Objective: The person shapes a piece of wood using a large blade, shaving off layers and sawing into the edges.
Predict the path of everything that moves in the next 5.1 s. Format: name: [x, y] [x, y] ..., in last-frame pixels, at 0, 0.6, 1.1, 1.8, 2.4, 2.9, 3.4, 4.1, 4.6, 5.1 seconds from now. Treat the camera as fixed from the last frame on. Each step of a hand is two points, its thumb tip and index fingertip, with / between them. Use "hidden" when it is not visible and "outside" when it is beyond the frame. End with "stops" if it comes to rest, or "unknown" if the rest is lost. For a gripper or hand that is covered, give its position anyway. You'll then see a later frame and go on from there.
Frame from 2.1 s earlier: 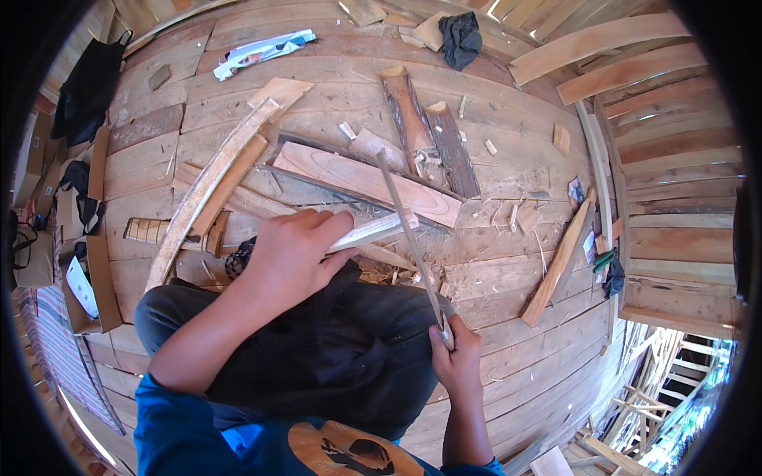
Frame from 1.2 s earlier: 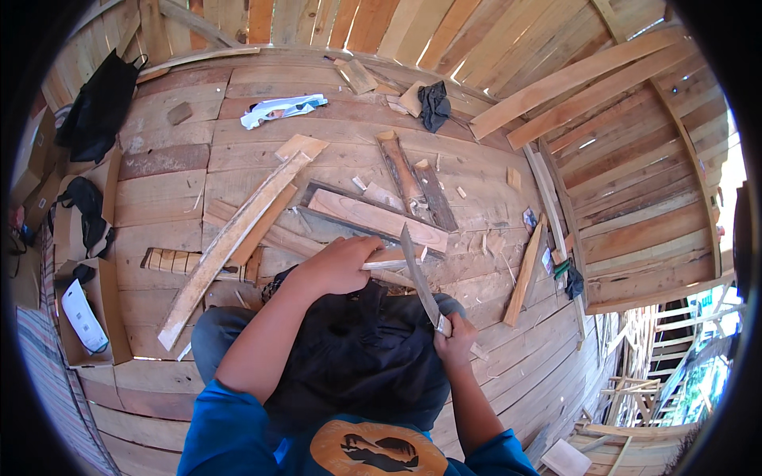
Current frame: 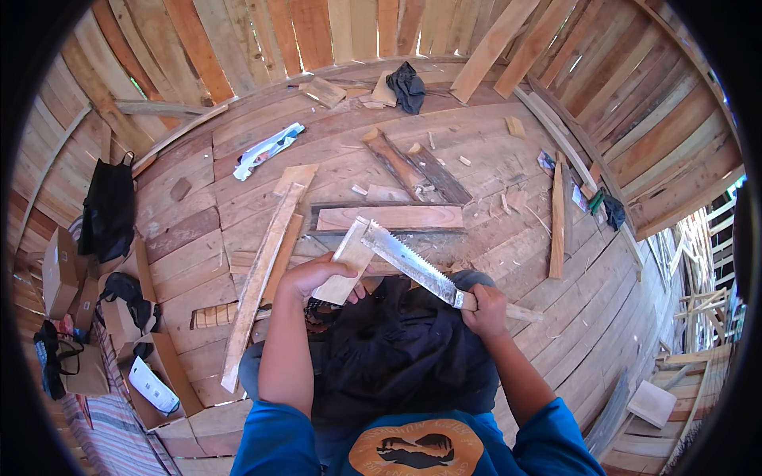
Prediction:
hand saw with wooden handle: [438, 282] [447, 271] [453, 270] [450, 273] [449, 274] [492, 235] [457, 229] [441, 227] stops
short pale rectangular wood block: [345, 261] [360, 262] [350, 264] [338, 267] [334, 254] [370, 246] [394, 215] stops
left hand: [355, 275]/[368, 275] [374, 278]/[383, 264] [365, 292]/[374, 261] [347, 290]/[360, 266] [347, 265]/[348, 251] [363, 260]/[356, 243] [394, 226]/[384, 203] [406, 220]/[382, 203] stops
right hand: [462, 299]/[472, 297] [465, 293]/[475, 294] [470, 293]/[477, 290] [468, 294]/[475, 292] [468, 295]/[475, 293] [490, 266]/[499, 262] [467, 255]/[468, 253] [453, 249]/[454, 244] [452, 247]/[454, 240] [448, 241]/[451, 237]

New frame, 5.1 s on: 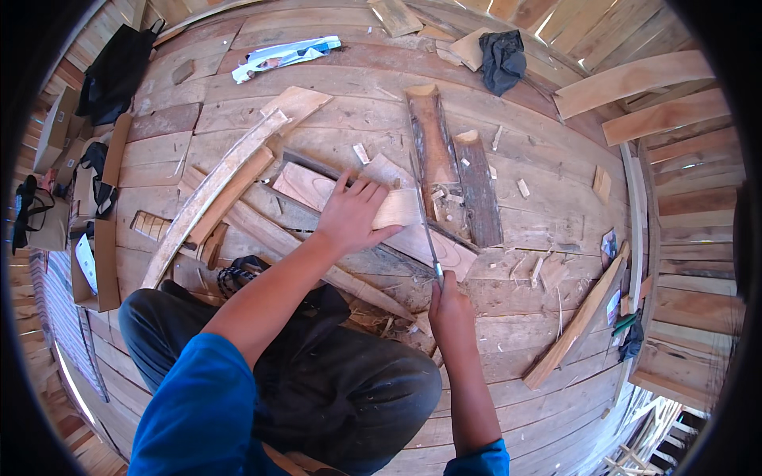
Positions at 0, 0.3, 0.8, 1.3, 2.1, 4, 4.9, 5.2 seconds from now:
hand saw with wooden handle: [433, 253] [445, 253] [434, 253] [444, 268] [445, 255] [437, 222] [451, 244] [436, 203]
short pale rectangular wood block: [391, 208] [396, 199] [387, 201] [386, 193] [389, 192] [391, 190] [394, 187] [397, 187]
left hand: [399, 224]/[382, 188] [405, 218]/[386, 184] [397, 217]/[378, 182] [397, 211]/[377, 178] [399, 212]/[379, 179] [404, 205]/[380, 177] stops
right hand: [435, 283]/[443, 280] [444, 290]/[450, 287] [441, 283]/[448, 280] [443, 301]/[451, 297] [444, 292]/[452, 288] [440, 259]/[446, 254] [454, 280]/[460, 275] [439, 240]/[447, 236]

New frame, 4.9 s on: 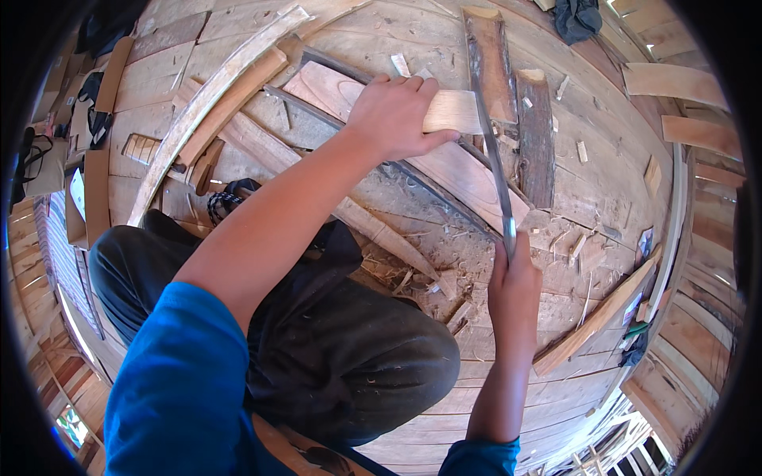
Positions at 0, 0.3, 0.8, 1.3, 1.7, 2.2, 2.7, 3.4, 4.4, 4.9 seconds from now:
hand saw with wooden handle: [502, 196] [493, 142] [494, 164] [502, 174] [496, 155] [496, 161] [502, 198] [495, 168] [499, 158] [490, 121]
short pale rectangular wood block: [442, 112] [446, 113] [443, 112] [446, 111] [449, 122] [451, 126] [445, 114] [440, 108] stops
right hand: [498, 242]/[506, 237] [490, 189]/[499, 186] [492, 208]/[501, 202] [497, 215]/[505, 211] [492, 204]/[499, 199] [492, 211]/[499, 201] [496, 242]/[504, 232] [496, 212]/[506, 206] [500, 211]/[505, 207] [489, 173]/[496, 165]

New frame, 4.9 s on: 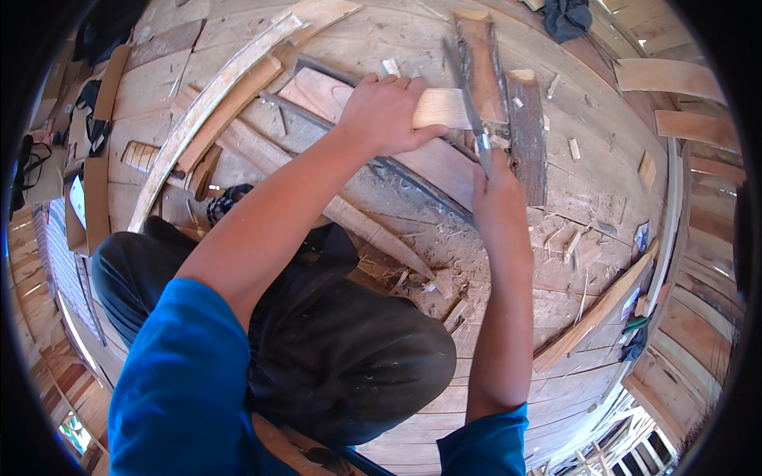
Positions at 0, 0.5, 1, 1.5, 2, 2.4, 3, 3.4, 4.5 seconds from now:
hand saw with wooden handle: [476, 121] [478, 124] [480, 128] [484, 131] [480, 127] [478, 142] [526, 377] [454, 340] [479, 338]
short pale rectangular wood block: [431, 108] [435, 110] [435, 110] [437, 105] [431, 108] [435, 117] [431, 53] [201, 142] hidden
left hand: [439, 136]/[416, 98] [444, 132]/[419, 92] [443, 132]/[420, 92] [443, 129]/[418, 90] [438, 132]/[414, 94] [442, 139]/[418, 98] [442, 92]/[398, 41] [223, 243]/[170, 107] unknown
right hand: [477, 172]/[483, 164] [478, 168]/[486, 162] [481, 179]/[488, 174] [483, 183]/[490, 178] [482, 179]/[488, 170] [476, 188]/[482, 179] [490, 412]/[489, 413] [406, 380]/[412, 392] [429, 369]/[434, 384]

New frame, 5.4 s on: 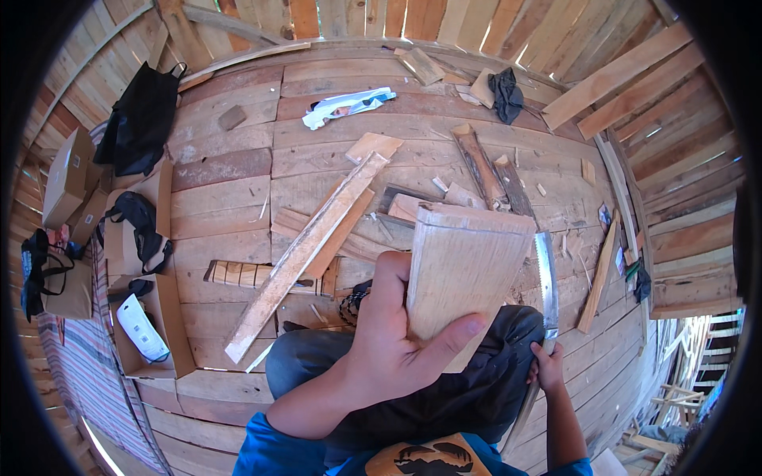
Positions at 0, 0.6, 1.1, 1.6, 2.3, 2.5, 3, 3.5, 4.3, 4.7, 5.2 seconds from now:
hand saw with wooden handle: [550, 312] [551, 312] [550, 309] [547, 307] [541, 308] [543, 308] [565, 286] [521, 245] [510, 243] stops
short pale rectangular wood block: [464, 278] [466, 267] [471, 260] [448, 236] [447, 258] [445, 250] [483, 248] [490, 231] stops
left hand: [481, 323]/[433, 267] [473, 310]/[439, 276] [434, 285]/[453, 256] [431, 266]/[439, 241] [454, 267]/[451, 246] [440, 264]/[437, 241] [478, 261]/[478, 246] [483, 241]/[484, 230] [484, 238]/[486, 225] stops
right hand: [532, 344]/[539, 353] [533, 343]/[538, 352] [532, 343]/[537, 352] [531, 341]/[537, 351] [526, 343]/[529, 350] [540, 342]/[527, 348] [553, 321]/[552, 316] [525, 280]/[529, 268] [514, 272]/[517, 262] [517, 270]/[516, 260] [522, 271]/[525, 264]

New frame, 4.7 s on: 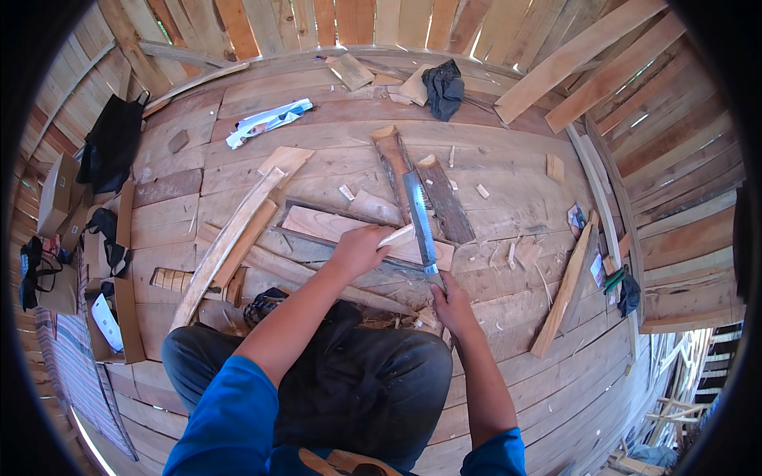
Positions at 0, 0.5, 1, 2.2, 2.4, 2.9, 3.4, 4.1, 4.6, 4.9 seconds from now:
hand saw with wooden handle: [427, 251] [427, 251] [428, 252] [451, 266] [470, 243] [466, 258] [456, 268] stops
short pale rectangular wood block: [393, 237] [397, 237] [400, 236] [408, 252] [427, 219] [423, 241] [414, 250] [402, 253] [409, 264] [405, 253]
left hand: [388, 249]/[392, 234] [390, 250]/[393, 234] [387, 248]/[391, 235] [203, 355]/[184, 339] stops
right hand: [433, 286]/[435, 274] [438, 287]/[443, 278] [439, 288]/[444, 275] [457, 300]/[465, 293] [466, 292]/[473, 285] [466, 301]/[474, 293] [462, 304]/[465, 299] [452, 298]/[463, 300] [455, 305]/[462, 307] [452, 306]/[462, 308]

